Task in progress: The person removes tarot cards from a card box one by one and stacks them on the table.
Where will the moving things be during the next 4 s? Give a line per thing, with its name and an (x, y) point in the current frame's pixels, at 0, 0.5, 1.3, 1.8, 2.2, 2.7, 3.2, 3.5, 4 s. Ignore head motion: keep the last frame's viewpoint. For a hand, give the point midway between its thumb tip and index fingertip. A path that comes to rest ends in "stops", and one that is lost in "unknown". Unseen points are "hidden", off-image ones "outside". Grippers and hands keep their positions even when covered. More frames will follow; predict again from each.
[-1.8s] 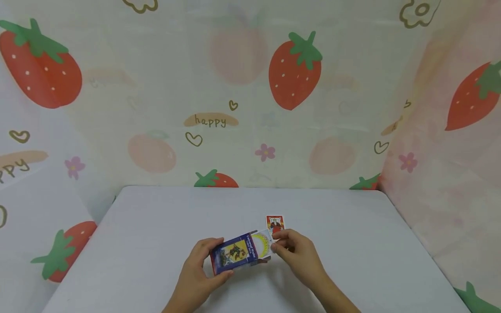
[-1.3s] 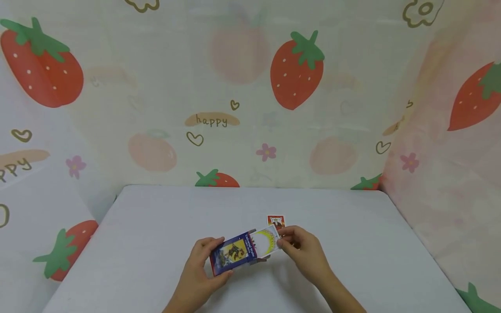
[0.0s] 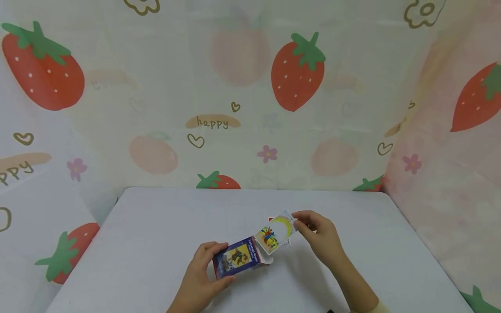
tarot card with yellow rainbow arch: (276, 233) (279, 221) (278, 222) (279, 228) stops
right hand: (288, 215) (288, 202) (281, 201) (278, 206) stops

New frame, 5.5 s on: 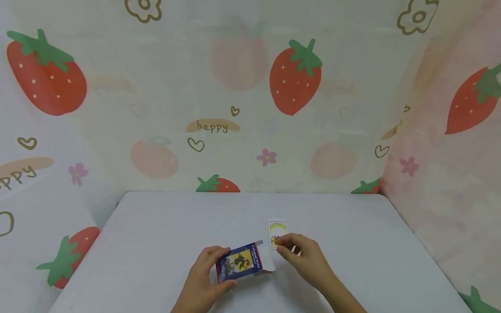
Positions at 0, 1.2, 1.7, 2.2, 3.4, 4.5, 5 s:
tarot card with blue figure and column of coins: hidden hidden hidden hidden (263, 252) (267, 247) (271, 244)
right hand: (272, 240) (259, 254) (259, 257) (260, 258) (263, 252) (273, 240) (281, 234)

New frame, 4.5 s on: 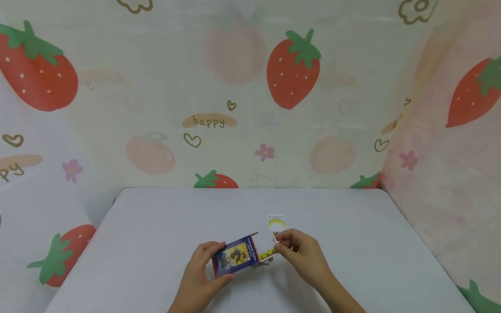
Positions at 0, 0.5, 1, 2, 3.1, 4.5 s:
tarot card with blue figure and column of coins: (265, 244) (269, 241) (274, 238) (289, 228) (281, 217) (277, 226)
right hand: (271, 237) (279, 230) (286, 225) (299, 213) (283, 196) (274, 205)

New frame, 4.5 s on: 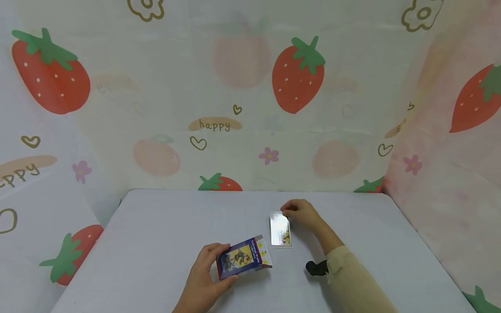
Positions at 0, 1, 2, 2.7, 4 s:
right hand: (278, 208) (277, 211) (281, 213) (285, 220) (273, 240)

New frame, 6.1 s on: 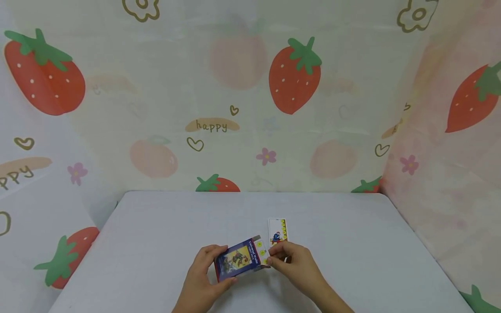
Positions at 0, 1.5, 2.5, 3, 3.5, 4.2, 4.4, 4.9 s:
tarot card with red-robed figure and coins: (263, 251) (268, 244) (276, 239) (281, 237) (285, 232) (284, 224) (283, 223) (279, 222)
right hand: (264, 251) (278, 237) (290, 229) (294, 225) (296, 217) (292, 206) (289, 205) (283, 202)

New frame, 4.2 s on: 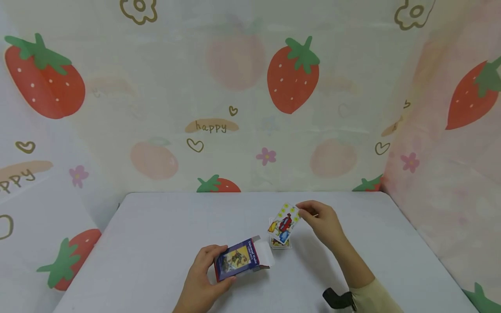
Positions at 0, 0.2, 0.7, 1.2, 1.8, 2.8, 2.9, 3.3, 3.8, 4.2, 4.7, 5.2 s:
tarot card with red-robed figure and coins: (284, 223) (283, 223) (280, 222) (279, 225) (279, 228) (279, 230) stops
right hand: (292, 205) (289, 204) (283, 202) (282, 204) (280, 207) (278, 210) (278, 210) (278, 212) (277, 212) (278, 210) (279, 211) (280, 217)

